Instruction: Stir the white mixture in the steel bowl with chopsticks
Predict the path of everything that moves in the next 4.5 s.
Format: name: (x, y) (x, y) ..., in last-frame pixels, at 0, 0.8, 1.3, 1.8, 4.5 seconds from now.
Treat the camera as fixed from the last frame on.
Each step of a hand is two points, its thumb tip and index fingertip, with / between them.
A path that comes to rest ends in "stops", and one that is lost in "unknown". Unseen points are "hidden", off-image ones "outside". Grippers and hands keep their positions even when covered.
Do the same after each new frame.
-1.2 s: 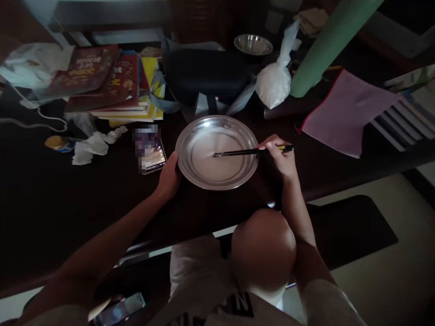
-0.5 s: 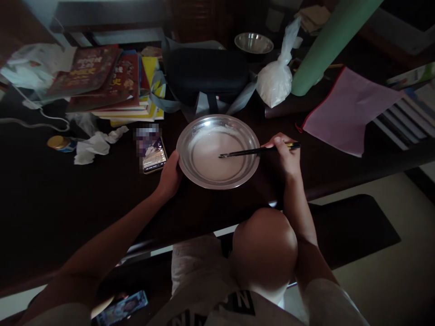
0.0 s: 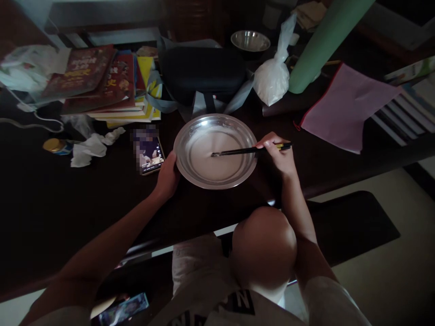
left hand: (175, 151)/(181, 160) (185, 157)/(183, 163) (187, 157)/(183, 162) (188, 159)/(184, 160) (184, 154)/(187, 155)

